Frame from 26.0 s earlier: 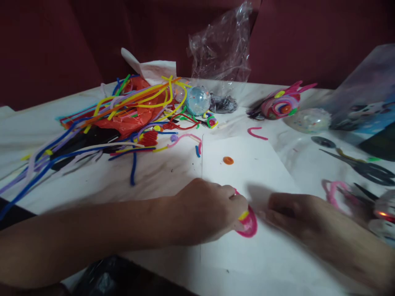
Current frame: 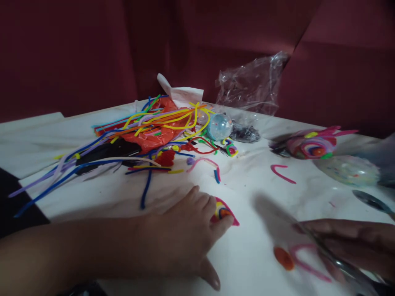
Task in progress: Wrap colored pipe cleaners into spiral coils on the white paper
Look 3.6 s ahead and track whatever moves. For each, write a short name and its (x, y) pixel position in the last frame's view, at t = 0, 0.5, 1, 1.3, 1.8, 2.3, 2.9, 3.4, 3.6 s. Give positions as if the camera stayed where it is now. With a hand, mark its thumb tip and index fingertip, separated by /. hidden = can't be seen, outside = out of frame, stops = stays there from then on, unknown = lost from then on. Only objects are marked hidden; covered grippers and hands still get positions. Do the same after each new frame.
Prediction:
black-handled scissors: hidden (258, 206) (255, 205) (256, 205) (260, 208) (262, 204) (265, 198) stops
light pink pipe cleaner: hidden (271, 212) (269, 212) (267, 212) (268, 213) (256, 210) hidden hidden hidden
left hand: (231, 291)/(229, 221) (222, 263)/(226, 223) (214, 252)/(223, 225) (218, 259)/(220, 220) (220, 264)/(219, 219) (223, 261)/(218, 217) (234, 289)/(215, 213) (233, 263)/(222, 208) (215, 231)/(225, 192)

